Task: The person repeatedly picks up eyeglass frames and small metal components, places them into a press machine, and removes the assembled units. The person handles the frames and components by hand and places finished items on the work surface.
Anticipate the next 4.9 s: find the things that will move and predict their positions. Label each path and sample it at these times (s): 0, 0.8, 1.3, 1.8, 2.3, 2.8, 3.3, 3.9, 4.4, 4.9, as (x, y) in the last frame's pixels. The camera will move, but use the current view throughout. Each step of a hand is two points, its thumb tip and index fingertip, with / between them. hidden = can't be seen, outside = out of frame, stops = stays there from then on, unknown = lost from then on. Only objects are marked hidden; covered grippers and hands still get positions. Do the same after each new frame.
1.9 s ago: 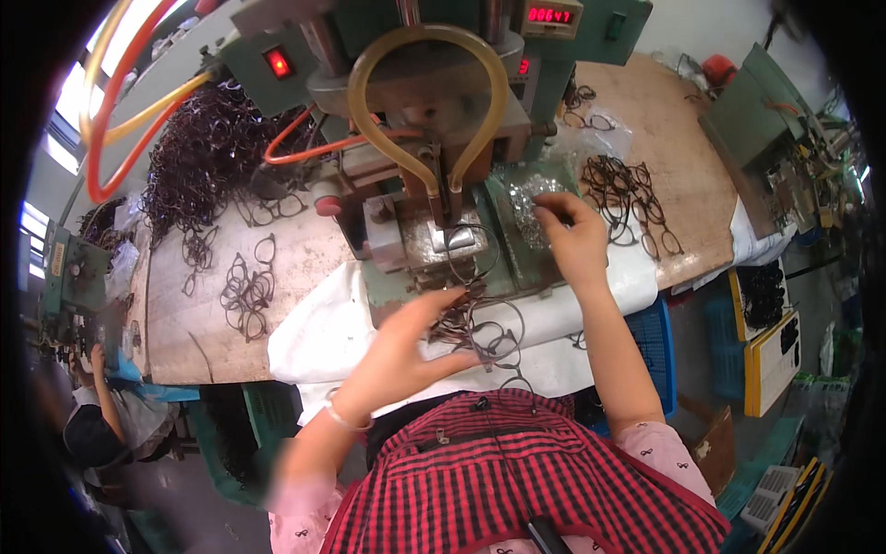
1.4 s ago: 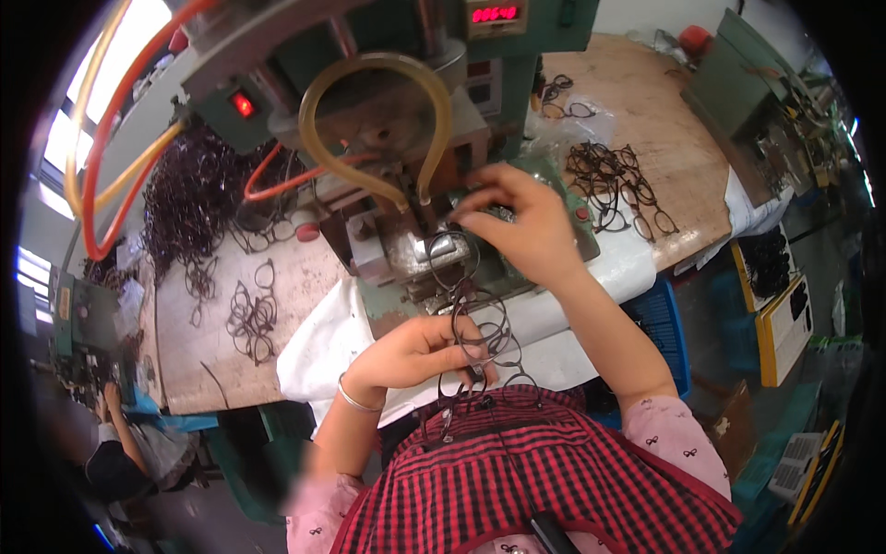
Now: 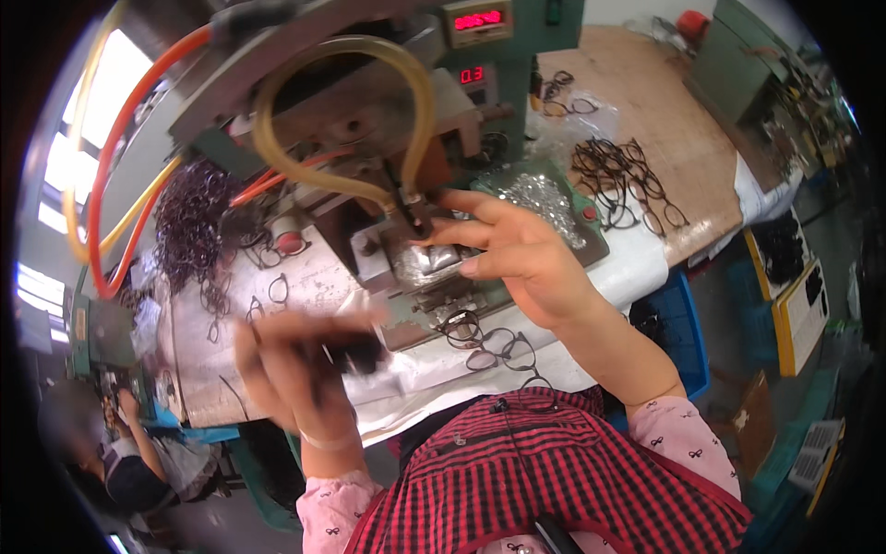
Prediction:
bunch of dark eyeglass frames: (332, 346) (465, 347) (478, 346) (492, 343) (490, 353) (448, 425) (492, 333) (482, 314) stops
round dark eyeglass frame: hidden hidden hidden hidden hidden hidden hidden hidden (284, 299) (320, 341)
left hand: (256, 335)/(314, 317) (456, 281)/(495, 307) (459, 287)/(505, 306) (506, 356)/(509, 365) (506, 363)/(529, 358) (434, 446)/(469, 477) (460, 280)/(506, 310) (408, 381)/(385, 359) (295, 301)/(292, 301) (313, 358)/(303, 342)
right hand: (472, 267)/(440, 200) (552, 236)/(556, 231) (554, 204)/(552, 196) (547, 208)/(548, 200) (454, 230)/(454, 193) (439, 252)/(445, 197) (546, 209)/(550, 203) (557, 205)/(553, 195) (577, 221)/(571, 211) (506, 222)/(510, 211)

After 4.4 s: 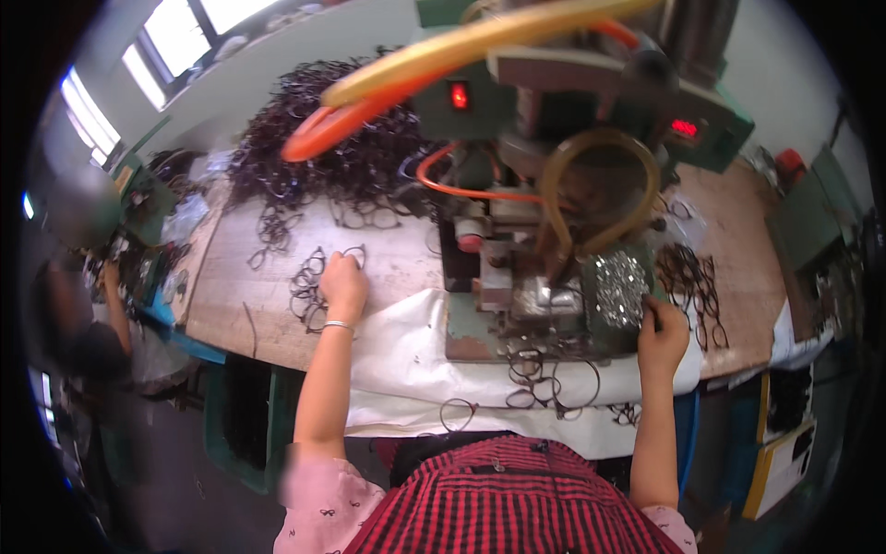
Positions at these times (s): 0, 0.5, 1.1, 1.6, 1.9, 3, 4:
round dark eyeglass frame: (346, 263) (461, 326) (499, 286) (479, 215) (481, 220) (429, 287) (456, 247)
left hand: (356, 270)/(352, 269) (435, 341)/(436, 322) (463, 305)/(451, 260) (434, 224)/(440, 201) (438, 222)/(442, 202) (399, 292)/(400, 285) (429, 250)/(425, 229)
right hand: (650, 309)/(649, 299) (611, 288)/(621, 281) (613, 297)/(628, 271) (550, 287)/(582, 236) (554, 285)/(584, 238) (633, 281)/(637, 276) (554, 286)/(573, 259)

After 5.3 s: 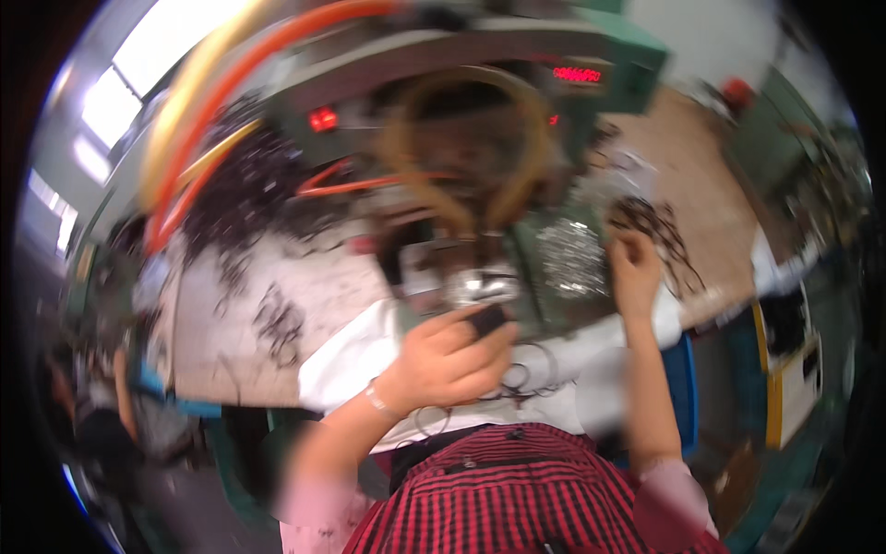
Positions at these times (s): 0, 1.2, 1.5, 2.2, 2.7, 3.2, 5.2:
bunch of dark eyeglass frames: (278, 324) (309, 292) (327, 292) (509, 359) (515, 360) (503, 360) (526, 373)
left hand: (497, 352)/(502, 354) (279, 277)/(281, 269) (304, 299)/(289, 275) (497, 321)/(510, 314) (466, 343)/(479, 325) (495, 369)/(480, 357) (349, 339)/(348, 333)
right hand: (616, 242)/(617, 236) (582, 281)/(582, 266) (501, 270)/(515, 212) (576, 264)/(581, 255) (571, 250)/(575, 241) (568, 253)/(565, 245) (597, 264)/(600, 254)

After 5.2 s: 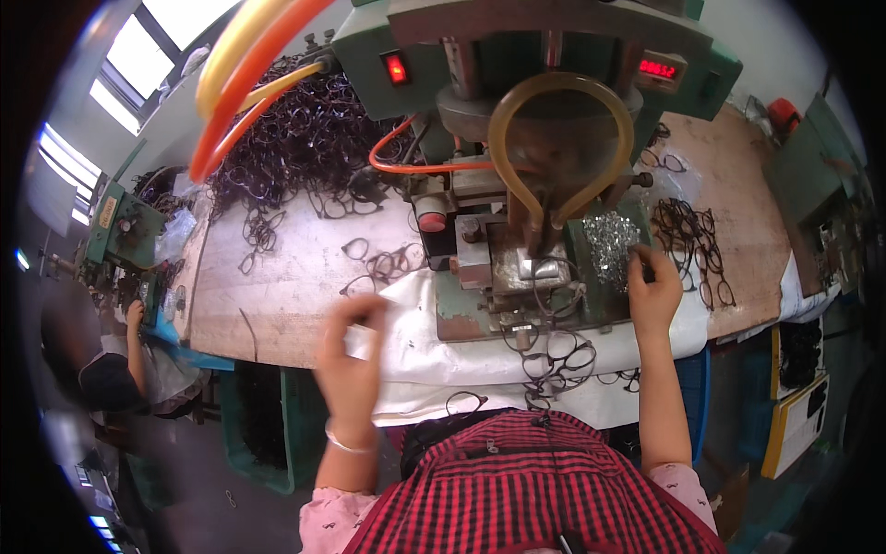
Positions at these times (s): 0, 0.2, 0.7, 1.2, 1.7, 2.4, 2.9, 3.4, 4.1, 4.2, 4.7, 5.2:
bunch of brown eyeglass frames: (381, 263) (381, 263) (363, 270) (467, 240) (562, 364) (573, 364) (572, 367) (572, 369) (464, 261) (462, 262) (557, 348) (568, 356)
left hand: (380, 312)/(379, 305) (374, 268)/(368, 247) (313, 240)/(333, 238) (325, 184)/(362, 181) (538, 305)/(552, 328) (521, 387)/(491, 306) (553, 401)/(571, 371) (542, 388)/(566, 370) (427, 225)/(430, 211) (427, 222)/(428, 210) (536, 304)/(544, 315) (535, 299)/(545, 310)
right hand: (634, 258)/(638, 249) (621, 244)/(623, 233) (596, 263)/(596, 249) (530, 254)/(556, 191) (611, 262)/(617, 249) (633, 268)/(634, 259) (610, 272)/(611, 261) (541, 258)/(556, 209) (524, 258)/(549, 212) (526, 254)/(548, 211) (614, 262)/(619, 249) (625, 245)/(626, 242)

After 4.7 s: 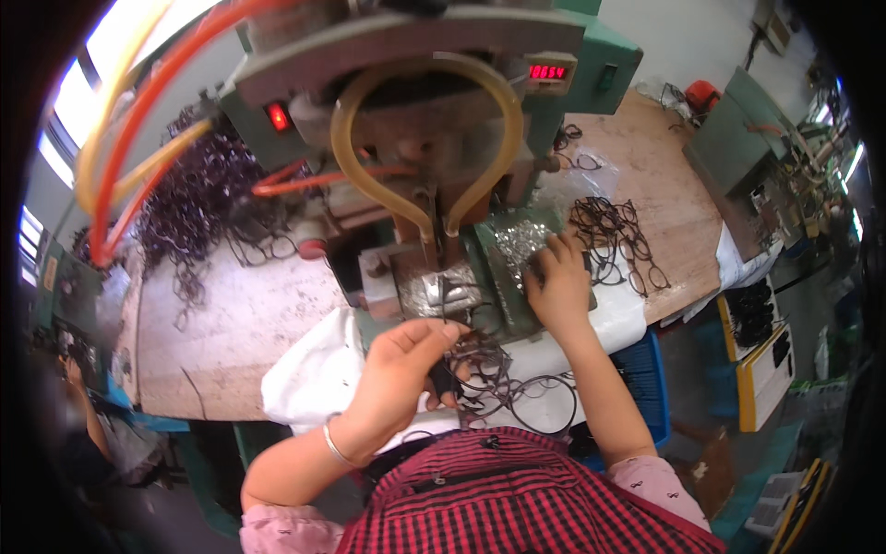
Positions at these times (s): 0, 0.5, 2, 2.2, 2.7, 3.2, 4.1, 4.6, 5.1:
bunch of brown eyeglass frames: (482, 367) (497, 373) (475, 383) (476, 397) (475, 317) (462, 332) (465, 328) (465, 328) hidden
round dark eyeglass frame: hidden hidden hidden hidden hidden hidden hidden (494, 395) (328, 330)
left hand: (452, 328)/(464, 337) (451, 322)/(465, 332) (461, 415)/(467, 429) (460, 436)/(463, 454) (461, 327)/(483, 354) (473, 327)/(493, 340) (272, 303)/(265, 299) (486, 427)/(489, 409) (324, 336)/(322, 321)
right hand: (535, 272)/(538, 258) (543, 253)/(544, 250) (436, 280)/(445, 229) (458, 291)/(460, 239) (545, 282)/(551, 267) (548, 255)/(549, 245) (550, 283)/(550, 272) (551, 271)/(552, 264) (473, 295)/(467, 267)

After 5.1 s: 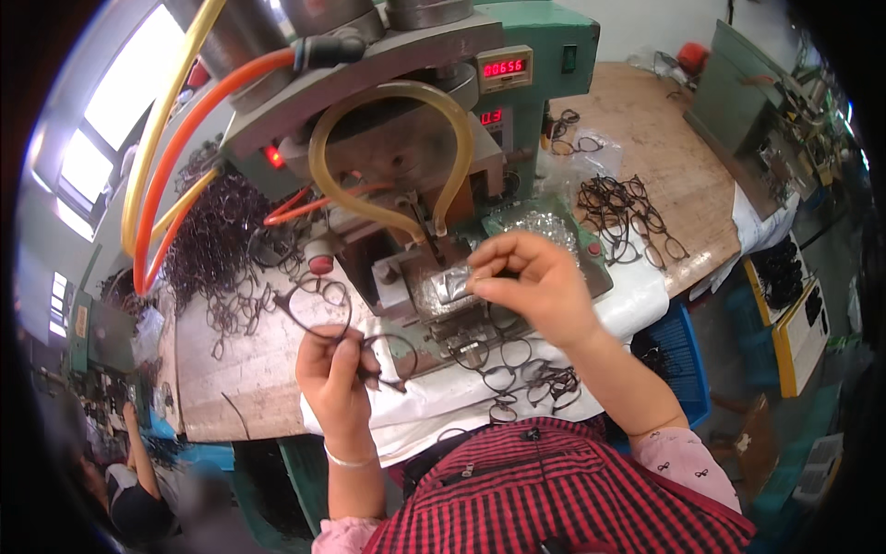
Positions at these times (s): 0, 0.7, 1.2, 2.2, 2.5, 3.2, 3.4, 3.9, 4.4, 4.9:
round dark eyeglass frame: (349, 332) (322, 231) (468, 362) (488, 336) (488, 336) (488, 336) hidden hidden hidden hidden
round dark eyeglass frame: (319, 286) (319, 286) (319, 286) (319, 286) (327, 292) (293, 308) (311, 318) (318, 282) (510, 321) (524, 328)
left hand: (347, 339)/(344, 325) (326, 235)/(319, 222) (440, 354)/(463, 366) (301, 299)/(297, 295) (332, 308)/(333, 299) (294, 313)/(295, 308) (275, 336)/(271, 317) (310, 288)/(313, 280) (479, 357)/(480, 349) (304, 333)/(292, 323)
right hand: (480, 285)/(473, 260) (454, 276)/(472, 209) (564, 281)/(571, 256) (550, 235)/(554, 230) (557, 254)/(558, 249) (504, 256)/(501, 246) (460, 269)/(462, 234) (463, 290)/(469, 235) (562, 241)/(564, 236) (568, 245)/(566, 239)

